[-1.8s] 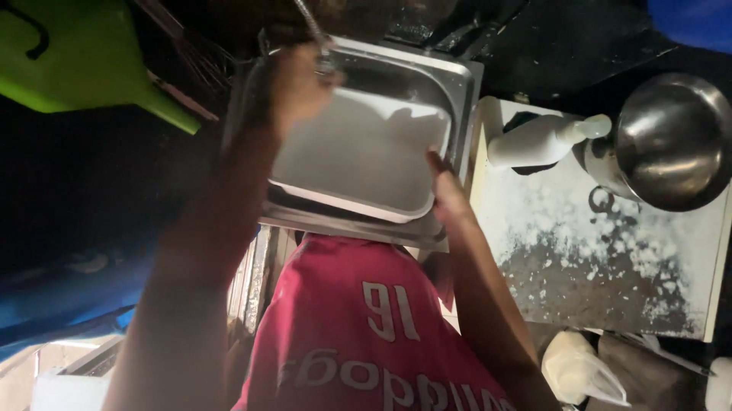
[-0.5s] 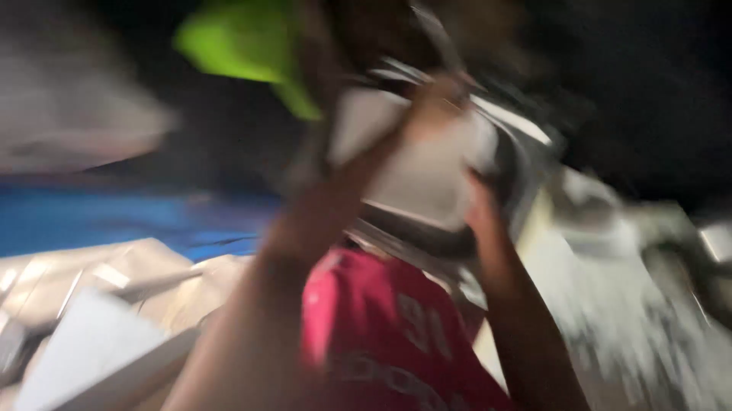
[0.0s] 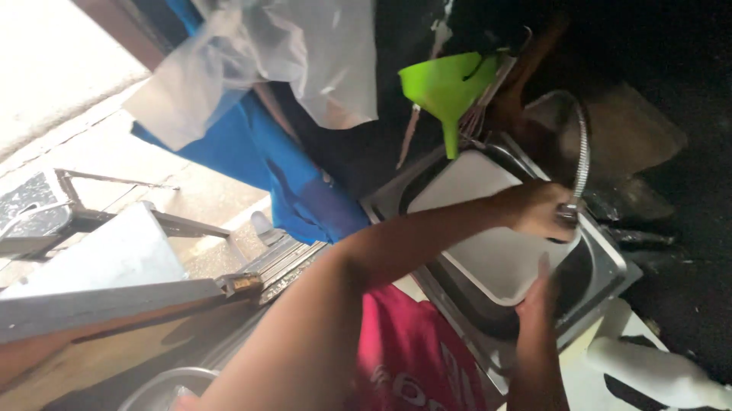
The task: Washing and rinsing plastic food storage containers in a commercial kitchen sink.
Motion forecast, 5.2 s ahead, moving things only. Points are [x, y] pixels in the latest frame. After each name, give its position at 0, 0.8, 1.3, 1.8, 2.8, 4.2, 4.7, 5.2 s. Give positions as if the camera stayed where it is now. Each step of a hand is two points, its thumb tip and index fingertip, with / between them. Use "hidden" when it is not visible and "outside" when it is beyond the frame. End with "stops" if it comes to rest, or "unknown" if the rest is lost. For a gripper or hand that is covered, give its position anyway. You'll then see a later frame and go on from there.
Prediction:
white plastic container: [489, 234] [567, 244] [625, 249] [563, 270] [480, 237] [463, 230] [429, 208] [367, 180]
flexible chrome faucet sprayer: [566, 215] [534, 209] [533, 199] [531, 190] [551, 193] hidden hidden hidden
left hand: [582, 238]/[564, 217] [547, 230]/[551, 217] [535, 211]/[545, 197] [526, 206]/[537, 192] [568, 215]/[572, 194] [531, 206]/[550, 197] unknown
right hand: [542, 245]/[539, 252] [591, 280]/[647, 276] [593, 286]/[697, 288] [620, 311]/[653, 321] [549, 274]/[535, 271] [483, 304]/[487, 292] [472, 206]/[463, 191] [425, 230]/[461, 184]

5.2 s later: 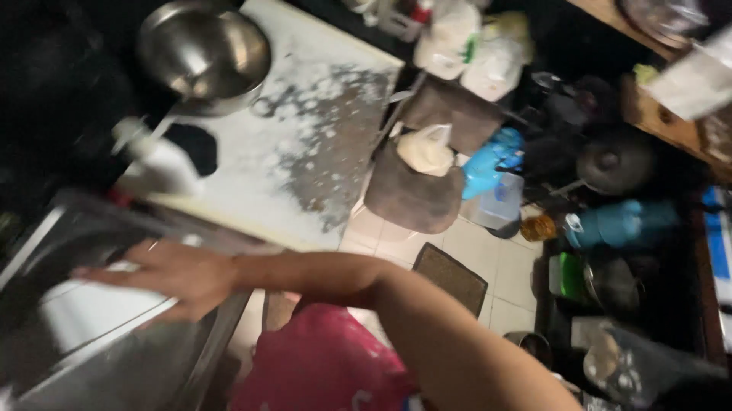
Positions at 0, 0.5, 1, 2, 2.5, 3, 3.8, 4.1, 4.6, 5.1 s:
white plastic container: [97, 325] [268, 212] [259, 187] [241, 187] [242, 181] [226, 177] [246, 167] [239, 174] [246, 176] [255, 172]
flexible chrome faucet sprayer: hidden [189, 131] [189, 131] [198, 120] [196, 150] [156, 175] [201, 142] [198, 122] [193, 133] [160, 131]
left hand: [2, 383]/[34, 355] [185, 191]/[208, 189] [191, 207]/[170, 199] [195, 106]/[184, 104] [196, 144]/[184, 133] [172, 185]/[163, 168] [206, 138]/[193, 128] [205, 117]/[189, 110] [203, 128]/[188, 120] [174, 129]/[160, 128]
right hand: [155, 308]/[103, 251] [301, 202]/[280, 187] [283, 142]/[311, 127] [267, 108]/[281, 124] [258, 98]/[263, 116] [262, 114]/[264, 118] [286, 108]/[292, 108] [279, 113]/[277, 124] [285, 123]/[288, 135] [309, 145]/[306, 115]

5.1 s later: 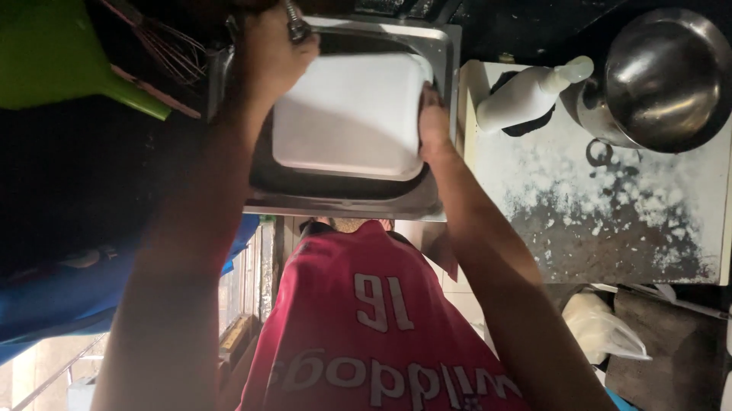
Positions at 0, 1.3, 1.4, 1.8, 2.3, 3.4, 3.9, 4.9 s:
white plastic container: [351, 114] [339, 113] [339, 113] [353, 105] [322, 96] [344, 105] [360, 113] [363, 107]
flexible chrome faucet sprayer: [300, 32] [317, 75] [317, 67] [329, 44] [329, 44] [329, 44] [334, 40] [290, 55]
left hand: [314, 36]/[302, 30] [333, 68]/[327, 55] [333, 64]/[327, 52] [294, 82]/[270, 57] [272, 95]/[252, 87] [263, 74]/[262, 102] [311, 31]/[301, 6] [302, 75]/[305, 61]
right hand: [414, 113]/[425, 83] [401, 71]/[393, 87] [398, 73]/[393, 86] [433, 68]/[417, 79] [398, 71]/[387, 90] [435, 119]/[432, 101] [425, 99]/[439, 84] [428, 67]/[449, 57]

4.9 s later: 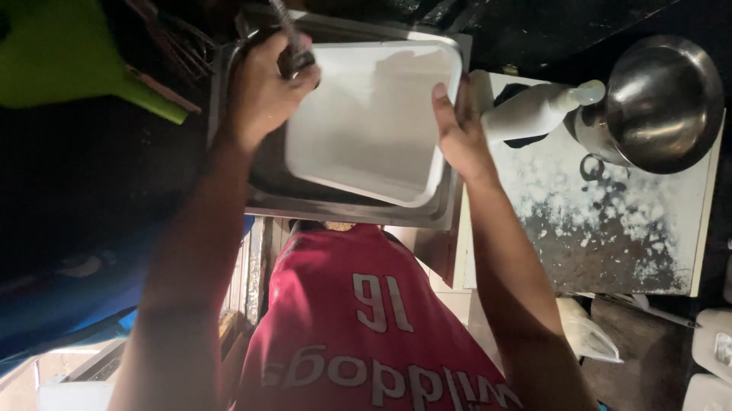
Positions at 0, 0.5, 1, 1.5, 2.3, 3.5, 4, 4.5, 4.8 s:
white plastic container: [372, 120] [422, 99] [448, 92] [447, 114] [513, 218] [662, 219] stops
clear plastic lid: hidden [343, 126] [343, 126] [343, 126] [343, 126] [343, 126] [328, 140] [354, 131] [362, 124]
flexible chrome faucet sprayer: [300, 63] [329, 58] [329, 58] [329, 58] [329, 58] [329, 58] [329, 58] [329, 58] [348, 23]
stainless steel mixing bowl: [661, 105] [661, 105] [661, 105] [661, 105] [657, 130] [590, 199] stops
left hand: [311, 83]/[314, 68] [261, 67]/[260, 68] [280, 85]/[270, 63] [337, 106]/[338, 97] [390, 160]/[383, 158] [366, 130]/[359, 125] [245, 55]/[231, 53] [279, 29]/[297, 22] [369, 40]/[357, 16]
right hand: [442, 87]/[459, 75] [428, 131]/[514, 55] [432, 177]/[532, 115] [418, 214]/[511, 185] [595, 169]/[601, 170] [404, 171]/[420, 156] [386, 154]/[391, 145] [435, 148]/[434, 143] [419, 128]/[421, 124]

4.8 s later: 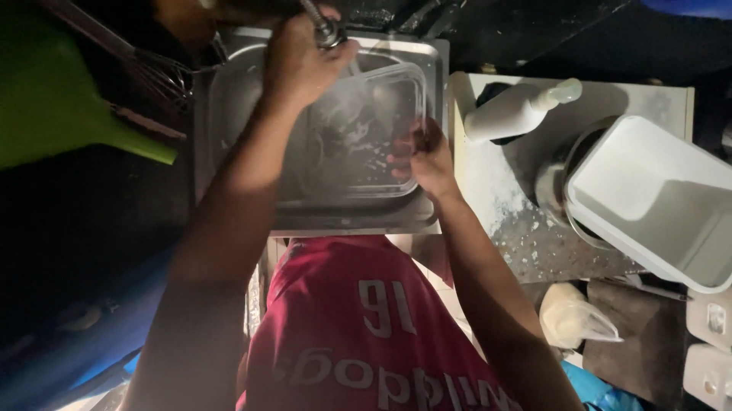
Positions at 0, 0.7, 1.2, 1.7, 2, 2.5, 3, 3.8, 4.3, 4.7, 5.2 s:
clear plastic lid: [355, 135] [352, 120] [347, 107] [333, 143] [334, 152] [329, 166] [360, 130] [322, 143] [322, 140] [325, 138] [343, 132]
flexible chrome faucet sprayer: [331, 34] [353, 40] [320, 95] [318, 66] [323, 48] [319, 57] [311, 36] [331, 33] [336, 59] [332, 71] [327, 74]
left hand: [353, 49]/[339, 26] [384, 48]/[368, 34] [343, 109]/[337, 95] [329, 74]/[311, 42] [343, 67]/[321, 62] [349, 65]/[326, 31] [333, 55]/[324, 34] [347, 42]/[337, 23] [350, 71]/[338, 73] [350, 82]/[343, 67] [340, 85]/[333, 67]
right hand: [409, 131]/[410, 126] [423, 93]/[392, 95] [417, 89]/[385, 87] [409, 167]/[381, 122] [422, 180]/[387, 143] [402, 162]/[399, 150] [425, 103]/[421, 104] [379, 101]/[365, 109] [382, 93]/[356, 105] [359, 124]/[370, 106] [386, 105]/[390, 91]

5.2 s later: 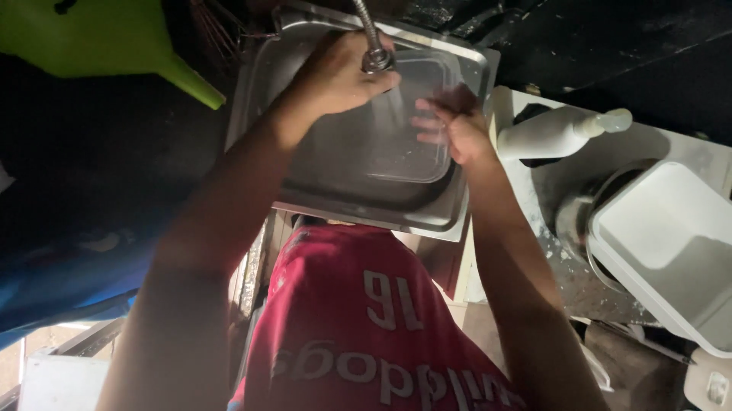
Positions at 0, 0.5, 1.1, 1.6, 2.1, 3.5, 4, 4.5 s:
clear plastic lid: [383, 120] [416, 112] [381, 128] [358, 135] [363, 126] [382, 145] [352, 128] [366, 157]
flexible chrome faucet sprayer: [377, 62] [360, 52] [356, 27] [391, 23] [376, 75] [364, 64] stops
left hand: [389, 74]/[386, 54] [370, 61]/[363, 52] [363, 45]/[357, 15] [409, 41]/[398, 25] [394, 87]/[390, 78] [330, 102]/[325, 70] [290, 102]/[274, 92] [308, 125]/[312, 131]
right hand: [428, 104]/[433, 92] [471, 107]/[472, 97] [437, 117]/[434, 113] [408, 117]/[400, 112] [437, 87]/[402, 84] [448, 134]/[443, 122] [441, 154]/[440, 157] [456, 171]/[451, 149]

